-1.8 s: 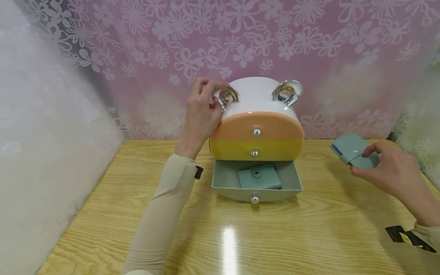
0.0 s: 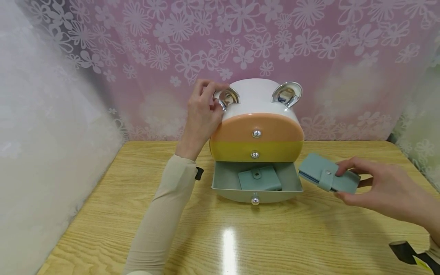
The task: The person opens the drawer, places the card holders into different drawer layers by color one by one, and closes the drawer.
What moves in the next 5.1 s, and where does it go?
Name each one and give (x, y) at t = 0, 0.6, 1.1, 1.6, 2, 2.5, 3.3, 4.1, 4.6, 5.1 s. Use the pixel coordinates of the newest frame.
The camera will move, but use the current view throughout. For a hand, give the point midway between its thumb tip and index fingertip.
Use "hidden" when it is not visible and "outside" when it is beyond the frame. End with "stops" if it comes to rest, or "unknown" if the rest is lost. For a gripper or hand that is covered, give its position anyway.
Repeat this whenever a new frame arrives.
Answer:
teal card holder with snap strap: (329, 173) (312, 178) (297, 177) (284, 177) (275, 177) (265, 176) (260, 177) stops
right hand: (340, 186) (325, 188) (312, 187) (297, 186) (288, 186) (279, 183) (270, 184) (271, 183) (270, 183) (262, 193)

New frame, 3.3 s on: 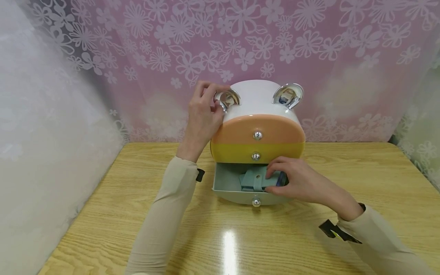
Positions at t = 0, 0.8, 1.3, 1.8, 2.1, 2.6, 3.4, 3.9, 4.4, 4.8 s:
gray-green drawer with silver knob: (257, 195) (257, 195) (257, 195) (257, 195) (257, 195) (253, 195) (253, 194) (252, 191) (252, 189) (251, 187)
right hand: (271, 186) (272, 184) (271, 185) (263, 195) (260, 201) (261, 207) (263, 204) (262, 202) (262, 200) (261, 198)

